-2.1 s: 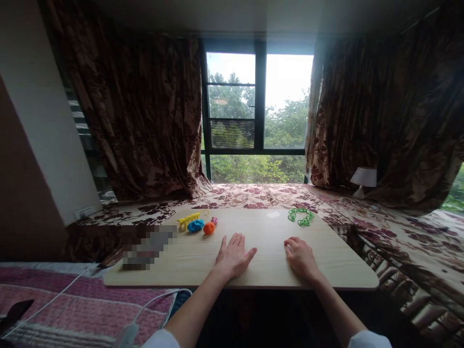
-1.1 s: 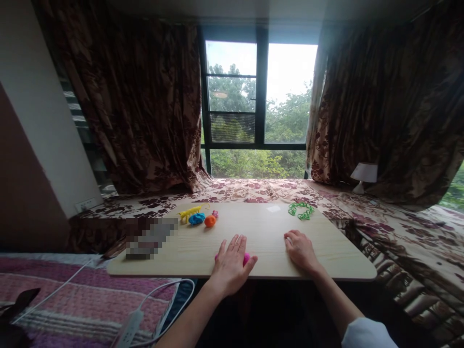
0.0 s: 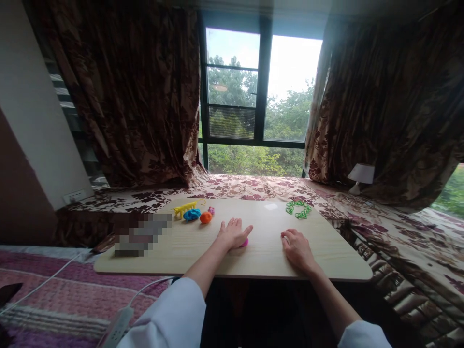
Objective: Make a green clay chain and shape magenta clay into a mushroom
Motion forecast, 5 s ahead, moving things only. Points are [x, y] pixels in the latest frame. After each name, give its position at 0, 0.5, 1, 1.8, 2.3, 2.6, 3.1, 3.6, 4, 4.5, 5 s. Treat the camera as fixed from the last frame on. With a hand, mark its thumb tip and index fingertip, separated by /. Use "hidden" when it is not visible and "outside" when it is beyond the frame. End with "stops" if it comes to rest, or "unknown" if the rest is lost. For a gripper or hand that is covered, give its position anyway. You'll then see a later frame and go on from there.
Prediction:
long magenta clay roll: [236, 243] [230, 253] [231, 248] [234, 240] [235, 252] [235, 244] [240, 250] [252, 246] [247, 252] [247, 245] [244, 248]
left hand: [253, 226]/[244, 220] [253, 252]/[246, 234] [253, 243]/[251, 233] [240, 218]/[236, 214] [234, 247]/[232, 235] [236, 231]/[235, 226] [239, 252]/[243, 246] [247, 249]/[251, 242] [227, 242]/[229, 233] [217, 236]/[218, 231] [217, 238]/[219, 234]
right hand: [285, 237]/[281, 235] [285, 238]/[282, 235] [286, 237]/[282, 235] [286, 236]/[282, 234] [285, 237]/[282, 235] [283, 238]/[279, 236] [254, 254]/[248, 249] [259, 223]/[256, 218] [241, 233]/[244, 223] [241, 221]/[244, 216] [237, 230]/[240, 231]

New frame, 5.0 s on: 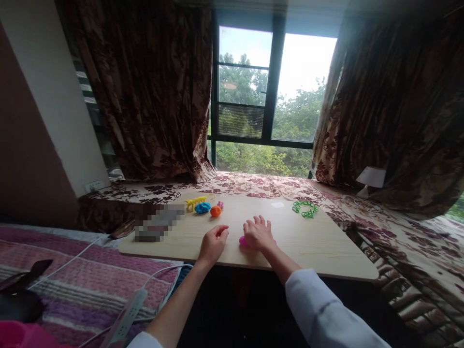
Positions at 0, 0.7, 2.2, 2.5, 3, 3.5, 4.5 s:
long magenta clay roll: [252, 243] [257, 250] [255, 251] [255, 252] [255, 252] [255, 252] [257, 243]
smartphone: [159, 223] [159, 223] [140, 226] [140, 231] [139, 231] [152, 221] [156, 225]
left hand: [228, 231]/[229, 228] [205, 224]/[204, 214] [148, 240]/[108, 219] [150, 242]/[101, 224] [148, 242]/[98, 223] [156, 231]/[133, 209] [252, 236]/[257, 235]
right hand: [247, 225]/[249, 226] [239, 236]/[241, 237] [240, 244]/[237, 239] [240, 244]/[237, 239] [240, 245]/[236, 239] [239, 243]/[237, 238] [262, 220]/[257, 214]

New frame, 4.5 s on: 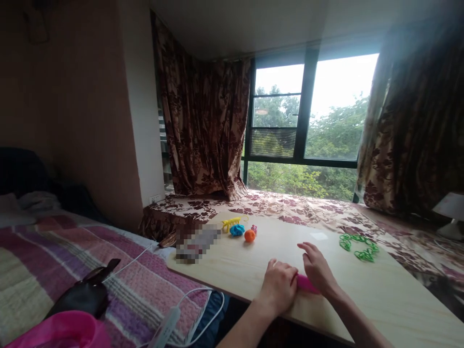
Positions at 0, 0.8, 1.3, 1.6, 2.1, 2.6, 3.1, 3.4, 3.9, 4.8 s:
long magenta clay roll: [302, 283] [305, 282] [306, 272] [308, 290] [307, 268] [312, 290] [311, 285] [313, 286] [317, 283] [303, 299]
left hand: [297, 273]/[303, 272] [303, 285]/[303, 271] [303, 262]/[300, 256] [298, 298]/[306, 284] [301, 260]/[299, 255] [304, 298]/[307, 280] [301, 291]/[307, 280] [299, 290]/[306, 281] [313, 285]/[313, 289] [318, 289]/[317, 308]
right hand: [306, 253]/[299, 244] [310, 274]/[306, 265] [309, 255]/[308, 250] [315, 292]/[306, 275] [310, 252]/[309, 247] [318, 289]/[311, 273] [316, 287]/[308, 271] [324, 302]/[313, 279] [328, 295]/[318, 275] [319, 302]/[312, 295]

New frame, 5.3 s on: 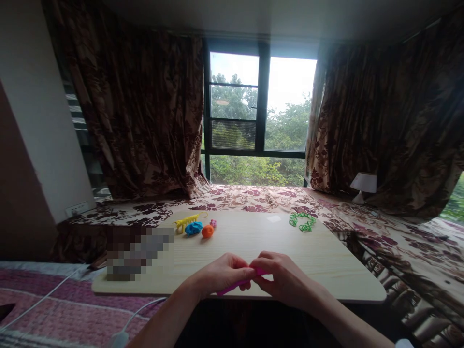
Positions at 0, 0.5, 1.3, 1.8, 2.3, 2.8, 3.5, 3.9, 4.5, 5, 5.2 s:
long magenta clay roll: [240, 282] [242, 281] [229, 279] [225, 239] [222, 238] stops
small magenta clay piece: hidden hidden [272, 265] [261, 248] [260, 243] [258, 254] [254, 247] [255, 256] stops
left hand: [256, 272]/[255, 287] [254, 273]/[253, 286] [233, 257]/[233, 278] [233, 238]/[233, 236] [230, 240]/[230, 228] [262, 259]/[262, 247] [254, 251]/[257, 245] [258, 258]/[261, 260] stops
right hand: [258, 279]/[252, 279] [258, 278]/[256, 280] [271, 262]/[269, 270] [261, 251]/[258, 246] [265, 244]/[259, 242] [260, 254]/[257, 250] [258, 246]/[257, 246] [258, 253]/[256, 259] [255, 251]/[251, 255] [256, 252]/[253, 254] [257, 255]/[253, 252]

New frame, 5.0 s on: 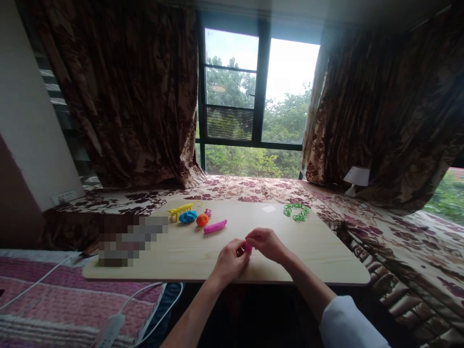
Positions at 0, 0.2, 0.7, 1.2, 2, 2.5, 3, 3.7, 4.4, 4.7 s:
left hand: [251, 247]/[254, 249] [251, 248]/[253, 246] [251, 248]/[253, 249] [251, 249]/[253, 249] [249, 251]/[251, 249] [249, 251]/[250, 252] [250, 253]/[251, 248] [243, 252]/[244, 244] [224, 247]/[226, 242] [225, 247]/[227, 243]
right hand: [250, 240]/[247, 242] [251, 243]/[247, 240] [252, 239]/[249, 242] [251, 239]/[251, 243] [249, 245]/[249, 246] [249, 245]/[248, 247] [249, 248]/[246, 243] [246, 228]/[246, 223] [241, 262]/[243, 244] [240, 236]/[244, 228]

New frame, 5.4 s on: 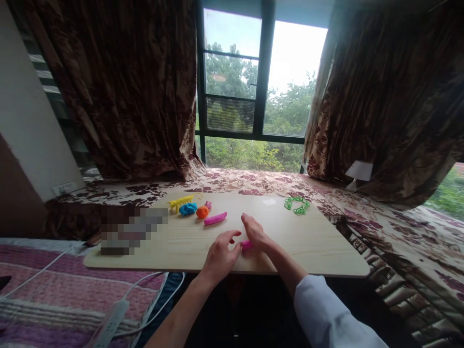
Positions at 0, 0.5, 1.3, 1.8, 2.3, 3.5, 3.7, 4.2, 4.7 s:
small magenta clay piece: [246, 245] [250, 235] [254, 243] stops
left hand: [240, 243]/[243, 233] [248, 241]/[250, 231] [254, 244]/[254, 247] [256, 246]/[257, 246] [255, 246]/[256, 248] [252, 248]/[250, 246] [252, 247]/[249, 249] [253, 246]/[249, 252] [251, 245]/[249, 247]
right hand: [243, 216]/[242, 213] [258, 231]/[253, 225] [267, 242]/[251, 232] [258, 241]/[250, 240] [270, 250]/[252, 233] [254, 241]/[253, 240] [253, 241]/[251, 239] [260, 248]/[255, 245] [254, 249]/[253, 245]

